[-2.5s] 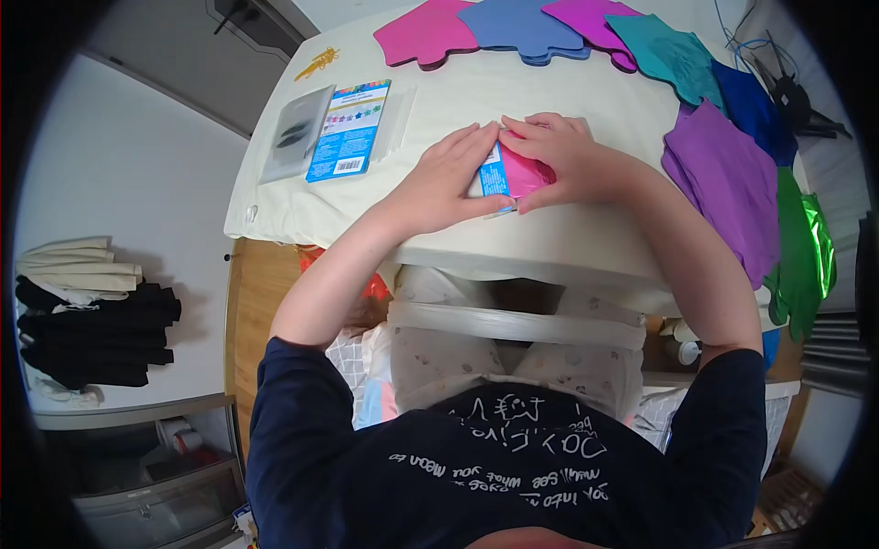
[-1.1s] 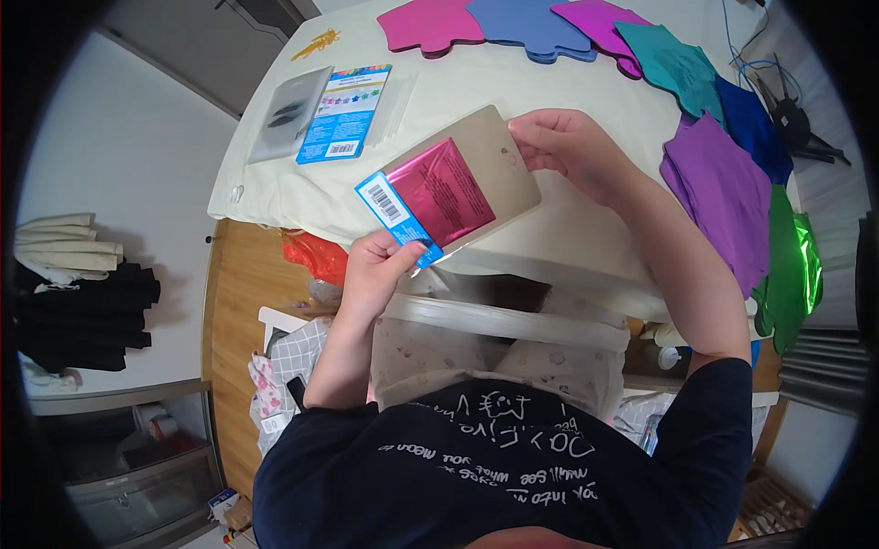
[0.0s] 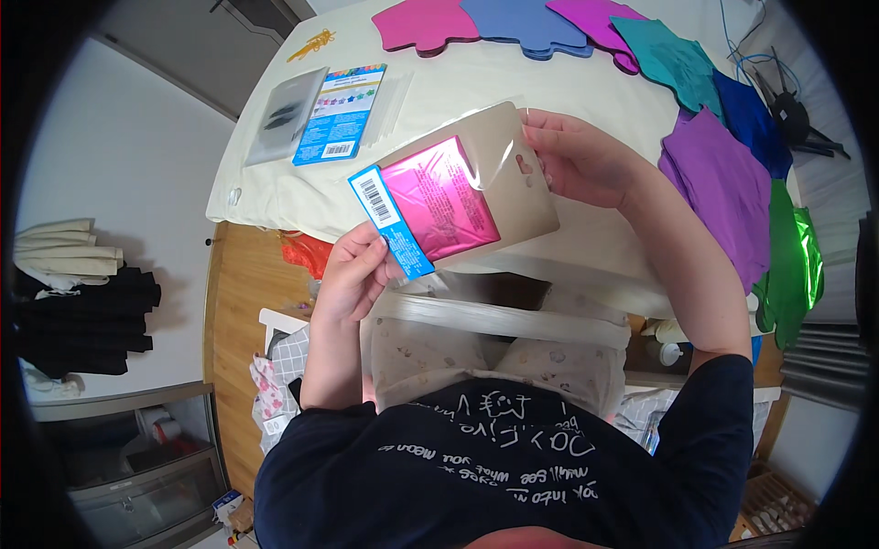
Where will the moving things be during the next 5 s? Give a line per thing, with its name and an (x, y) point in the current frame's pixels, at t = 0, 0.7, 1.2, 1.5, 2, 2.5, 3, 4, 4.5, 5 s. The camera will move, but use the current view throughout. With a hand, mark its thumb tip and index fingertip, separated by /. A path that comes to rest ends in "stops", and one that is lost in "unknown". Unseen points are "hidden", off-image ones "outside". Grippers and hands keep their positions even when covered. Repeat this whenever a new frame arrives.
clear packet with folded pink foil balloon and blue barcode label: (450, 196) (528, 176) (504, 144) (513, 106) (516, 100) (526, 100) (516, 99) (543, 127) (542, 133) (545, 139)
left hand: (376, 238)/(398, 226) (445, 269)/(452, 226) (394, 128)/(387, 117) (399, 121)/(387, 115) (409, 110)/(399, 103) (518, 96)/(527, 73) (528, 138)/(545, 109) (554, 183)/(562, 103) (546, 191)/(567, 112) unknown
right hand: (521, 131)/(486, 136) (534, 106)/(532, 77) (498, 191)/(480, 123) (529, 147)/(511, 104) (529, 126)/(522, 83) (565, 94)/(556, 85) (624, 126)/(620, 110) (604, 194)/(609, 175) (604, 196)/(603, 172) (605, 231)/(609, 190)

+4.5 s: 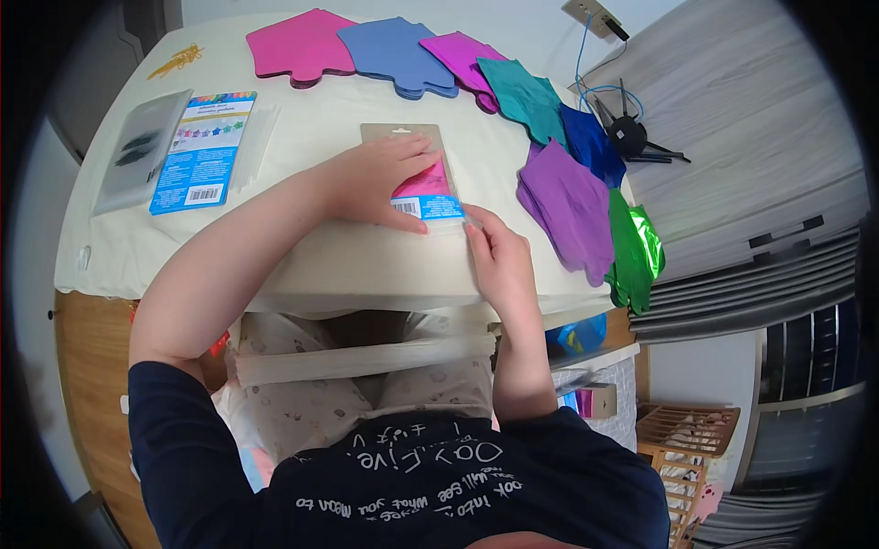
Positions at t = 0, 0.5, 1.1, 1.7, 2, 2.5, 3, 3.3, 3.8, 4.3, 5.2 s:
clear packet with folded pink foil balloon and blue barcode label: (412, 173) (415, 179) (418, 186) (416, 185) (419, 187) (417, 184) (416, 184) (409, 195) (411, 243) (408, 240) (403, 250)
right hand: (471, 228)/(468, 206) (477, 259)/(478, 222) (468, 235)/(468, 221) (465, 229)/(466, 225) (469, 228)/(472, 224) (466, 225)/(467, 223) (461, 220)/(462, 217) (456, 225)/(460, 222) (419, 320)/(419, 310) (394, 321)/(394, 313) (395, 327)/(396, 320)

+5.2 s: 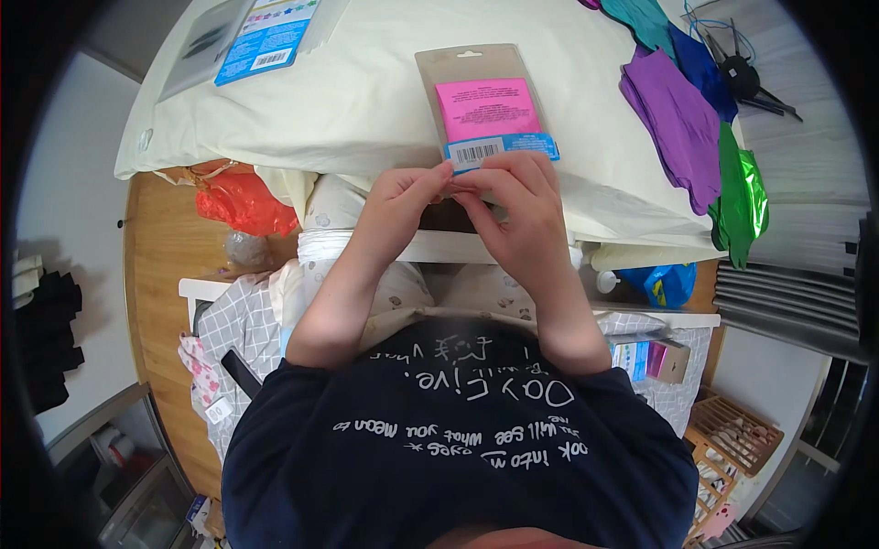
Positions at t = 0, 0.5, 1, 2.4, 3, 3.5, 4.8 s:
right hand: (466, 194)/(467, 182) (473, 201)/(462, 194) (475, 207)/(467, 202) (471, 207)/(471, 203) (493, 219)/(492, 211) (469, 225)/(513, 225) (487, 224)/(510, 205)

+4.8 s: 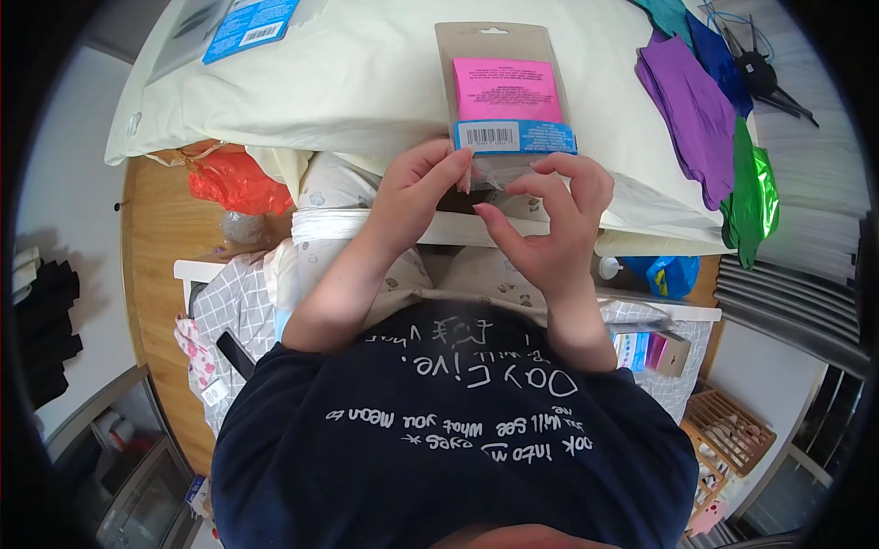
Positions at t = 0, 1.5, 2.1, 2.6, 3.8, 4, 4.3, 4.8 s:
clear packet with folded pink foil balloon and blue barcode label: (505, 89) (503, 94) (500, 95) (475, 83) (490, 96) (490, 94) (487, 98) (484, 106)
left hand: (464, 151)/(462, 185) (467, 165)/(479, 184) (470, 172)/(478, 195) (431, 162)/(435, 189) (386, 149)/(398, 149) (418, 170)/(424, 121) (429, 173)/(450, 131) (413, 163)/(422, 142)
right hand: (489, 208)/(515, 189) (479, 197)/(492, 175) (507, 186)/(515, 180) (646, 164)/(655, 166) (586, 188)/(582, 172) (562, 181)/(562, 157) (524, 195)/(532, 141) (517, 192)/(524, 168)

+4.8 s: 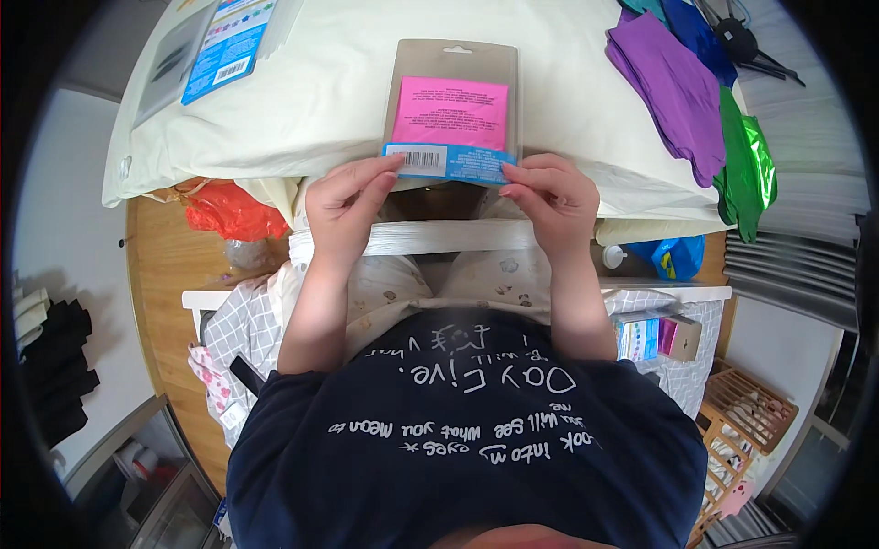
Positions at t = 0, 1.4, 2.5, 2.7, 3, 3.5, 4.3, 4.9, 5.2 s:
clear packet with folded pink foil balloon and blue barcode label: (452, 113) (455, 108) (439, 117) (440, 122) (463, 123) (459, 109) (414, 131) (440, 128) (519, 166)
left hand: (392, 177)/(397, 156) (372, 168)/(377, 147) (449, 170)/(464, 171) (443, 171)/(461, 169) (364, 149)/(407, 148) (486, 261)/(493, 250) (204, 234)/(202, 234) (233, 206)/(232, 208) (217, 216)/(219, 212)
right hand: (497, 194)/(500, 169) (511, 176)/(509, 169) (464, 178)/(452, 196) (466, 186)/(463, 217) (493, 193)/(489, 225) (517, 189)/(494, 228) (521, 193)/(494, 207) (531, 197)/(505, 205) (505, 256)/(501, 239)

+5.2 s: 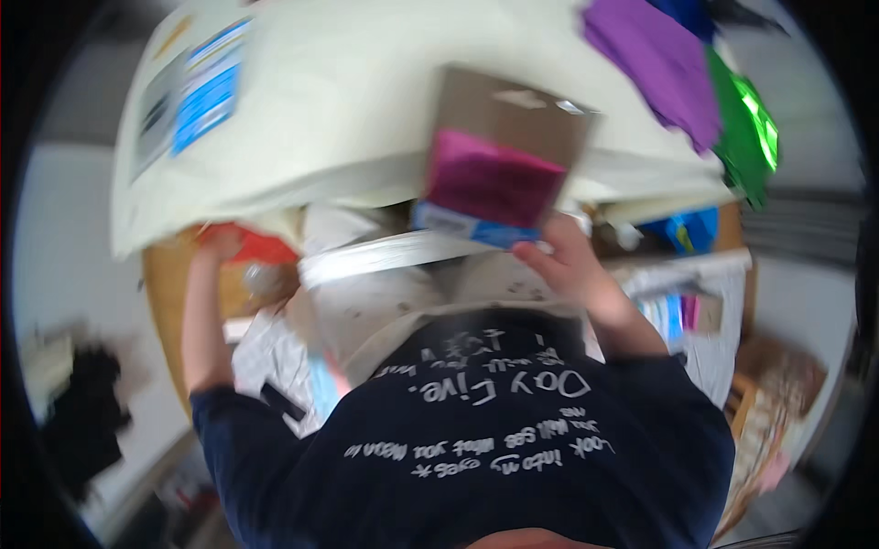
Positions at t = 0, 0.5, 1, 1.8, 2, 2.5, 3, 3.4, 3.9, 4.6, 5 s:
clear packet with folded pink foil balloon and blue barcode label: (503, 162) (689, 295) (669, 319) (666, 324) (669, 325) (668, 324) (672, 327) outside hidden hidden hidden
left hand: (237, 239)/(239, 236) (231, 237)/(230, 231) (243, 246)/(239, 242) (250, 238)/(246, 236) (248, 243)/(246, 235) (235, 253)/(238, 245) (201, 492)/(258, 452) outside unknown
right hand: (510, 252)/(505, 235) (685, 319)/(691, 300) (678, 350)/(681, 335) (666, 313)/(690, 309) (668, 311)/(689, 310) (671, 304)/(684, 310) (698, 293)/(702, 298) (704, 223)/(708, 219) (385, 48)/(366, 40) outside outside

